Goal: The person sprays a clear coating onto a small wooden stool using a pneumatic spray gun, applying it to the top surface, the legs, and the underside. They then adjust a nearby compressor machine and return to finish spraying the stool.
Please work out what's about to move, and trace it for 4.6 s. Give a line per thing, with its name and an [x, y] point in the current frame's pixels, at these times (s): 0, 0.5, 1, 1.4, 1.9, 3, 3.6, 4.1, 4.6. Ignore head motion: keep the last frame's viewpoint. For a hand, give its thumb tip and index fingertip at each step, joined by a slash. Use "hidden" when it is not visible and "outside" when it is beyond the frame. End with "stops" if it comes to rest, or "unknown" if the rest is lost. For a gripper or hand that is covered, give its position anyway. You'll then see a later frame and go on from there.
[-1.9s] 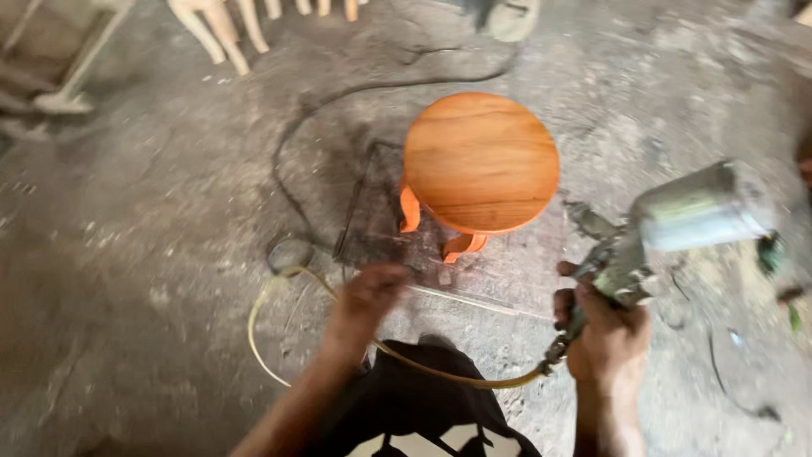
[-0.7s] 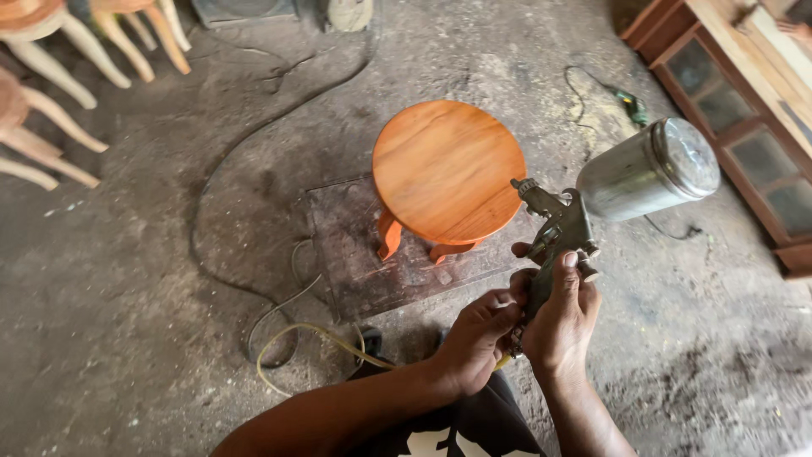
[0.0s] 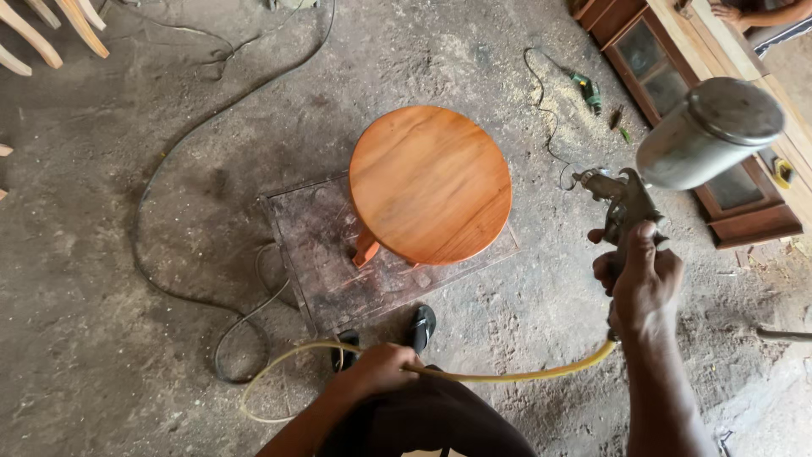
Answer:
metal spray gun with paint cup: [642, 185] [594, 196] [526, 252] [539, 227] [596, 174] [547, 199] [535, 190] [494, 205] [563, 143]
yellow air hose: [425, 371] [424, 340] [422, 339] [423, 338] [429, 336] [424, 336] [422, 327] [418, 329] [420, 321]
left hand: [419, 378]/[417, 369] [416, 341]/[403, 334] [421, 342]/[405, 333] [424, 343]/[409, 332] [422, 340]/[416, 332] [416, 336]/[412, 328] [417, 330]/[411, 319] [414, 333]/[407, 322] [418, 328]/[411, 316]
right hand: [659, 219]/[607, 238] [604, 223]/[583, 243] [548, 300]/[531, 306] [559, 267]/[542, 281] [588, 200]/[578, 219] [560, 233]/[544, 254] [545, 224]/[535, 242] [512, 241]/[507, 253] [554, 165]/[553, 190]

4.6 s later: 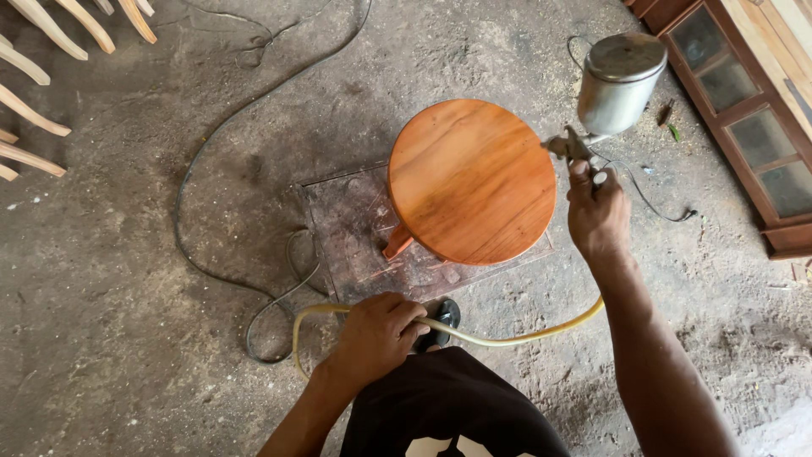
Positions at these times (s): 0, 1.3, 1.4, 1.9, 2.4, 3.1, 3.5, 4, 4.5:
metal spray gun with paint cup: [591, 140] [600, 155] [584, 165] [505, 241] [571, 181] [528, 223] [542, 192] [578, 164] [520, 196]
right hand: [579, 163]/[580, 190] [585, 177]/[582, 207] [579, 182]/[573, 216] [516, 287]/[520, 291] [575, 208]/[568, 237] [540, 258]/[536, 288] [547, 221]/[545, 251] [576, 181]/[568, 221] [533, 226]/[530, 252]

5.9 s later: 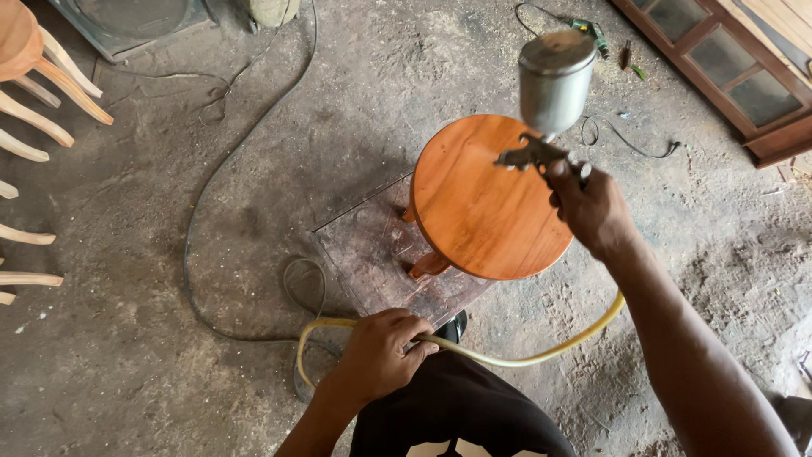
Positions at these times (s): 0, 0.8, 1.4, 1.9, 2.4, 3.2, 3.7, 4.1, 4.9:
metal spray gun with paint cup: [547, 138] [504, 259] [611, 140] [522, 254] [589, 170] [525, 279] [599, 168] [570, 221] [599, 185]
yellow air hose: [435, 340] [442, 345] [448, 344] [447, 348] [450, 349] [453, 354] stops
left hand: [438, 349]/[429, 336] [443, 355]/[434, 341] [448, 353]/[439, 340] [448, 358]/[440, 342] [449, 359]/[441, 345] stops
right hand: [554, 160]/[554, 196] [539, 293]/[547, 314] [604, 157]/[602, 196] [553, 296]/[562, 319] [600, 192]/[594, 226] [558, 318]/[567, 336] [602, 191]/[602, 225] [590, 257]/[592, 283] [601, 211]/[606, 242]

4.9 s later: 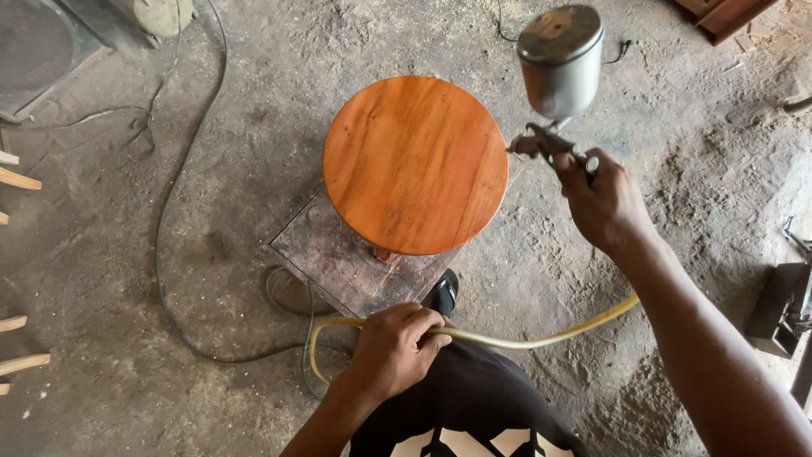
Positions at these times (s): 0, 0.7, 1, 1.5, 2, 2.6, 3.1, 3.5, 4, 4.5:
metal spray gun with paint cup: [556, 126] [516, 245] [542, 172] [557, 174] [524, 255] [563, 272] [510, 269] [487, 266] [564, 243] [497, 269]
yellow air hose: [450, 331] [452, 334] [451, 335] [451, 340] [447, 356] [433, 420] [425, 449] [433, 442] [443, 435] [438, 433]
left hand: [449, 337]/[440, 325] [454, 342]/[441, 331] [451, 341]/[442, 332] [450, 347]/[439, 335] [443, 359]/[432, 346] [422, 419]/[413, 411] [416, 447]/[409, 443] [421, 434]/[414, 433] stops
right hand: [563, 153]/[575, 183] [554, 283]/[569, 299] [564, 203]/[572, 233] [574, 204]/[579, 228] [547, 302]/[547, 313] [556, 316]/[546, 326] [511, 295]/[492, 315] [483, 283]/[470, 299] [556, 279]/[537, 284] [499, 326]/[479, 305]

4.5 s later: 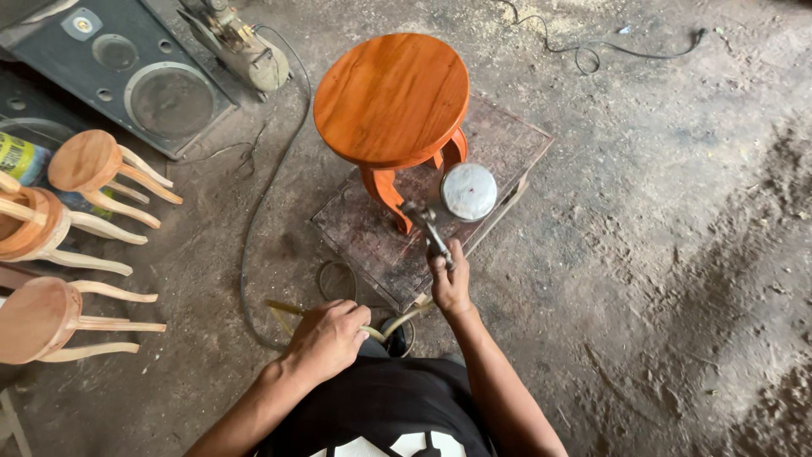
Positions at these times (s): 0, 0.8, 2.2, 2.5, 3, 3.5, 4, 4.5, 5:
metal spray gun with paint cup: [444, 217] [461, 205] [380, 200] [347, 169] [288, 116] [259, 157] [326, 96] [307, 94] [328, 67]
yellow air hose: [376, 334] [358, 323] [219, 234] [211, 166] [211, 53] [268, 61] [324, 56] [351, 53] [353, 51]
left hand: [366, 332]/[360, 328] [353, 321]/[348, 316] [216, 237]/[214, 226] [206, 163]/[207, 157] [212, 32]/[217, 26] [273, 52]/[279, 48] [330, 54]/[337, 49] [356, 52]/[364, 52] [357, 50]/[365, 53]
right hand: [438, 259]/[437, 252] [455, 243]/[459, 251] [351, 224]/[369, 234] [312, 193]/[322, 194] [268, 120]/[276, 122] [248, 151]/[265, 158] [302, 82]/[304, 97] [294, 71]/[292, 88] [307, 33]/[306, 62]

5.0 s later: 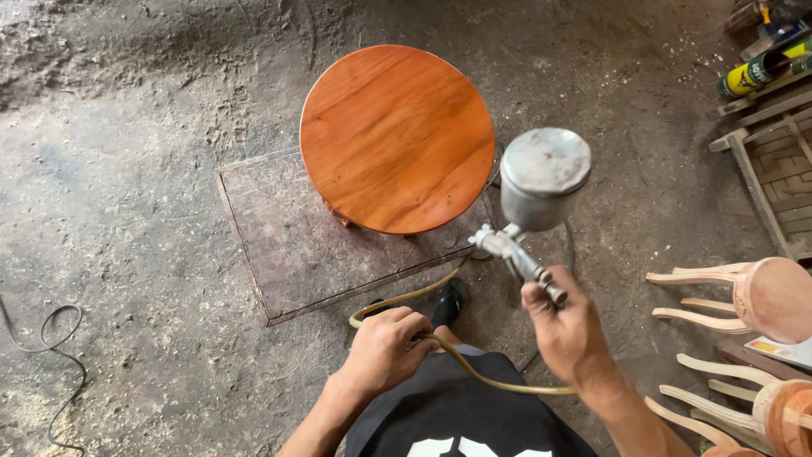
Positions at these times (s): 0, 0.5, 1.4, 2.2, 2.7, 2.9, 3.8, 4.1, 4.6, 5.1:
metal spray gun with paint cup: [518, 232] [502, 239] [501, 231] [573, 157] [456, 251] [470, 232] [540, 161] [455, 233] [525, 159] [548, 107]
right hand: [539, 293]/[532, 305] [523, 302]/[523, 311] [521, 291]/[522, 300] [563, 205]/[568, 221] [488, 314]/[488, 306] [502, 288]/[504, 297] [556, 205]/[557, 233] [495, 291]/[493, 295] [548, 203]/[548, 227] [552, 140]/[553, 164]

